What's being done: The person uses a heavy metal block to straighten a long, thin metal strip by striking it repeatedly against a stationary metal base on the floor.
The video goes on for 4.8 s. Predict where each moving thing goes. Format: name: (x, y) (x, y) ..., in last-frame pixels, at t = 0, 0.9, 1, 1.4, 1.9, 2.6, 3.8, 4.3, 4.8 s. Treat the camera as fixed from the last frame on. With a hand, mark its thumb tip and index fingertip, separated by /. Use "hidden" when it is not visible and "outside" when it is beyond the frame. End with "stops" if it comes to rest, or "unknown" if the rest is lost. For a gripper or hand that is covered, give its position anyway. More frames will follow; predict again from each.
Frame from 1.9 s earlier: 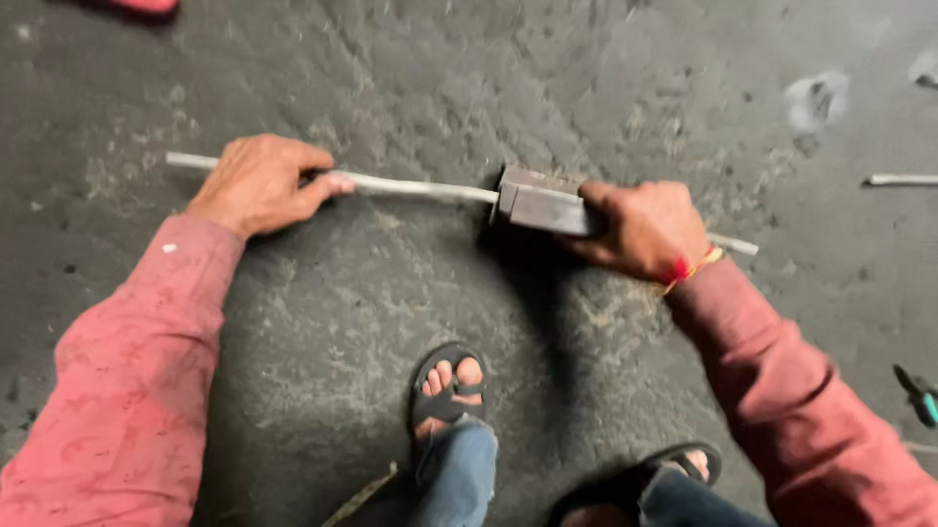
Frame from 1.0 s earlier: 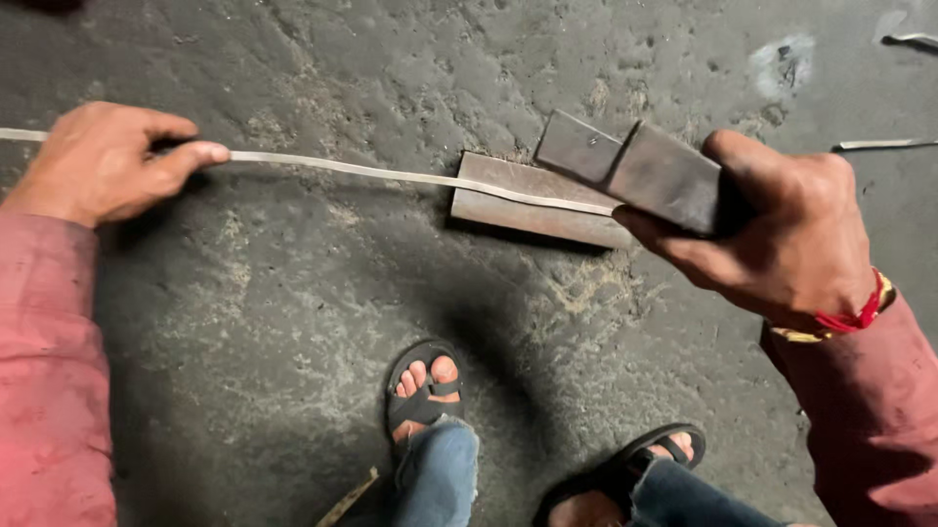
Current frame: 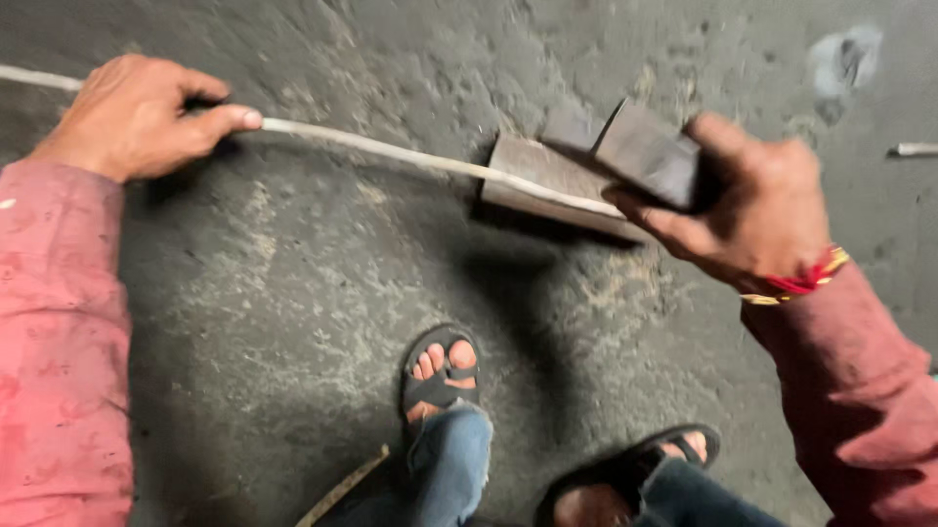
heavy stepped metal block: (633, 151) (602, 174) (643, 152) (572, 190) (823, 113) (614, 146) (597, 193) (608, 193) (616, 191)
long thin metal strip: (315, 132) (451, 159) (491, 150) (510, 176) (404, 159) (404, 143) (299, 120) (303, 112) (310, 118)
left hand: (243, 122)/(220, 107) (426, 148)/(403, 126) (444, 138)/(415, 130) (478, 167)/(456, 150) (299, 163)/(314, 141) (293, 149)/(309, 136) (191, 127)/(198, 106) (190, 122)/(195, 96) (196, 123)/(195, 112)
right hand: (629, 197)/(692, 176) (615, 207)/(641, 167) (649, 221)/(679, 174) (588, 227)/(615, 200) (772, 168)/(800, 131) (625, 201)/(645, 152) (622, 231)/(631, 183) (624, 237)/(633, 188) (632, 233)/(649, 192)

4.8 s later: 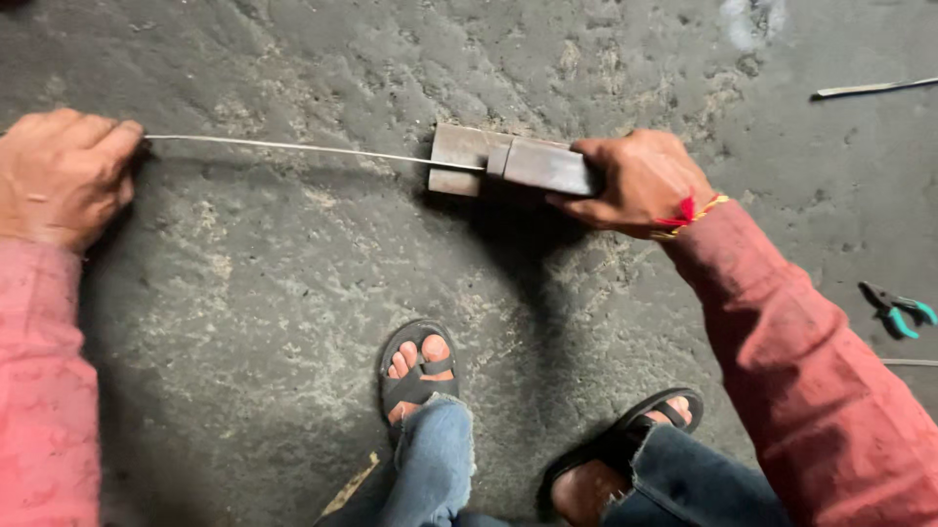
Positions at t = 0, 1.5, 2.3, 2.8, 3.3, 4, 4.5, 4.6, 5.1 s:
heavy stepped metal block: (545, 167) (553, 154) (509, 165) (537, 142) (562, 117) (483, 160) (486, 153) (485, 153) (620, 113)
long thin metal strip: (242, 142) (331, 141) (448, 165) (523, 174) (552, 168) (663, 188) (670, 192) (666, 191) (584, 185)
left hand: (124, 165)/(120, 155) (245, 147)/(264, 119) (351, 164)/(347, 149) (371, 159)/(370, 145) (365, 142)/(366, 127) (404, 167)/(401, 147) (420, 163)/(418, 147) (414, 159)/(413, 148) (338, 150)/(342, 129)
right hand: (567, 207)/(579, 163) (578, 205)/(588, 136) (537, 203)/(553, 159) (556, 189)/(595, 144) (586, 183)/(611, 119) (505, 195)/(517, 155) (507, 189)/(517, 147) (503, 203)/(512, 160) (641, 181)/(657, 127)

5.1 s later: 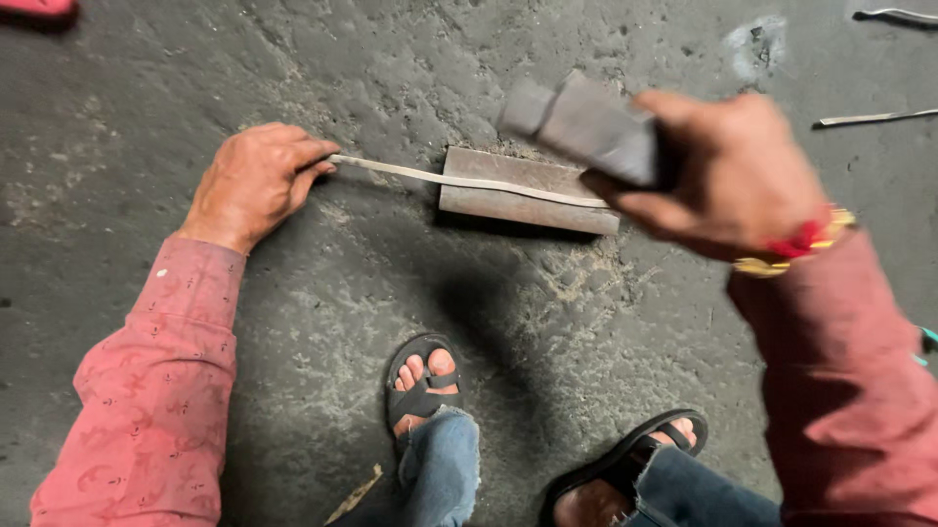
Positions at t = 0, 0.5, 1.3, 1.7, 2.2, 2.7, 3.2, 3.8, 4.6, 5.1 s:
heavy stepped metal block: (589, 129) (526, 173) (465, 172) (507, 181) (467, 180) (514, 145) (437, 166) (621, 131) (571, 135) (516, 158)
long thin metal strip: (564, 198) (526, 194) (407, 170) (450, 180) (408, 171) (524, 200) (385, 171) (579, 212) (547, 200) (500, 188)
left hand: (327, 169)/(331, 149) (350, 182)/(361, 173) (341, 178)/(357, 160) (338, 175)/(357, 157) (341, 172)/(355, 165) (337, 180)/(353, 164) (339, 181)/(352, 166) (321, 169)/(321, 163) (316, 175)/(332, 162) (307, 176)/(321, 165)
right hand: (612, 192)/(625, 141) (553, 215)/(567, 156) (488, 209)/(503, 163) (534, 217)/(546, 166) (496, 219)/(502, 170) (541, 196)/(575, 160) (461, 207)/(474, 164) (620, 178)/(637, 127) (590, 185)/(629, 147) (537, 205)/(536, 137)

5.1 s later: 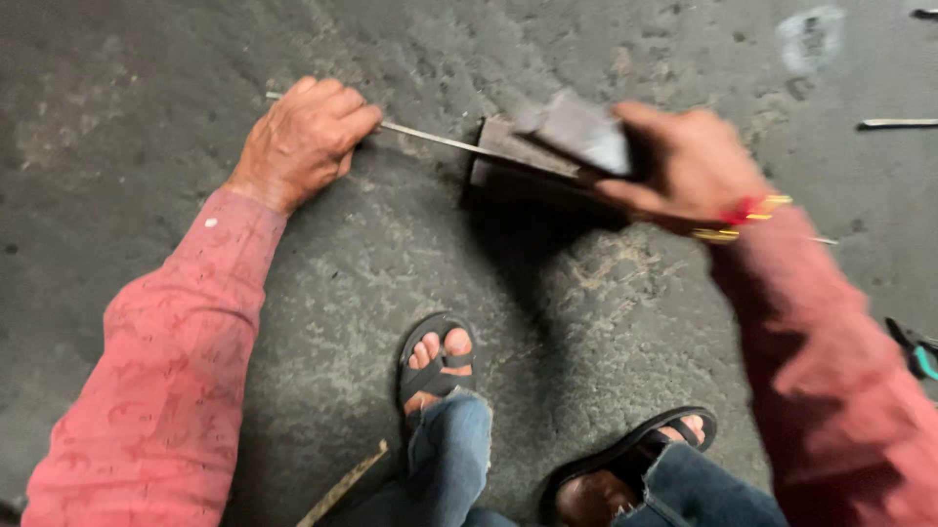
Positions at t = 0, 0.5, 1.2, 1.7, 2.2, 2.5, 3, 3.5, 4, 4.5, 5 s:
heavy stepped metal block: (580, 135) (625, 135) (625, 137) (545, 169) (588, 133) (532, 159) (596, 140) (566, 173) (599, 179) (657, 149) (729, 159)
long thin metal strip: (550, 167) (503, 155) (451, 153) (452, 154) (430, 143) (438, 144) (359, 127) (295, 122) (272, 113) (282, 114) (344, 133)
left hand: (352, 134)/(368, 124) (310, 131)/(331, 110) (259, 124)/(242, 125) (346, 149)/(345, 119) (305, 135)/(324, 121) (304, 140)/(327, 125) (274, 136)/(303, 110) (179, 134)/(188, 106) (140, 136)/(160, 100) (140, 129)/(158, 97) (201, 132)/(209, 115)
right hand: (597, 187)/(605, 114) (638, 182)/(651, 125) (646, 200)/(700, 160) (560, 204)/(604, 171) (594, 176)/(660, 161) (545, 191)/(586, 160) (606, 186)/(632, 124) (581, 208)/(606, 169) (618, 211)/(649, 176) (668, 195)/(704, 160) (724, 197)/(770, 182)

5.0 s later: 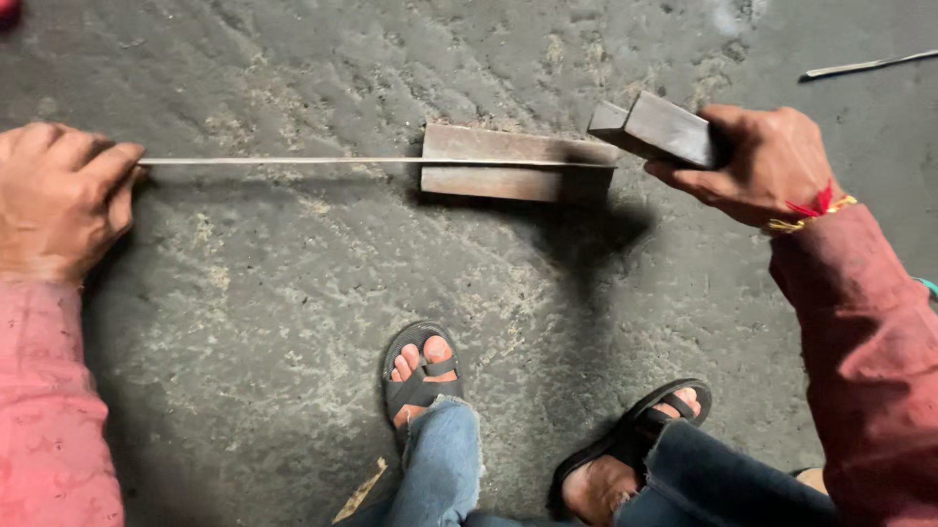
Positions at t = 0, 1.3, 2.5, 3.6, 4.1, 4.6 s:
heavy stepped metal block: (660, 133) (758, 256) (502, 180) (468, 161) (535, 151) (578, 141)
long thin metal strip: (278, 161) hidden (200, 168) (213, 148) (218, 133) (234, 159)
left hand: (125, 182)/(129, 164) (352, 156)/(359, 156) (346, 165)/(347, 168) (247, 137)/(232, 134) (219, 133)/(203, 133) (222, 140)/(209, 148)
right hand: (660, 172)/(703, 151) (764, 300)/(776, 270) (529, 211)/(541, 168) (494, 192)/(506, 144) (549, 187)/(562, 143) (588, 185)/(633, 149)

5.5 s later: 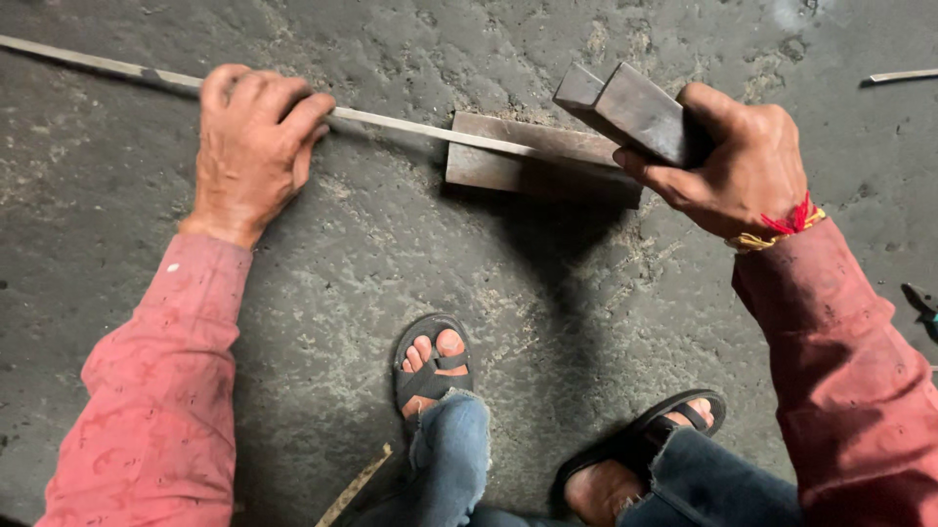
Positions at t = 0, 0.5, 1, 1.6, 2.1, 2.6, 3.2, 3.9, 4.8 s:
heavy stepped metal block: (633, 114) (610, 106) (585, 107) (576, 128) (564, 152) (566, 132) (598, 132) (636, 114) (554, 157)
long thin metal strip: (300, 104) (279, 111) (272, 115) (276, 128) (274, 144) (315, 136) (346, 135) (308, 138) (286, 133)
left hand: (305, 128)/(318, 103) (291, 137)/(316, 114) (291, 141)/(317, 116) (305, 147)/(318, 130) (295, 158)/(315, 133) (311, 152)/(331, 125) (328, 145)/(332, 125) (280, 155)/(278, 143) (265, 140)/(270, 133)
right hand: (625, 156)/(686, 139) (629, 171)/(688, 124) (600, 167)/(622, 103) (596, 173)/(624, 116) (593, 189)/(604, 141) (577, 175)/(613, 134) (608, 177)/(623, 124) (635, 166)/(651, 116) (579, 204)/(585, 148)

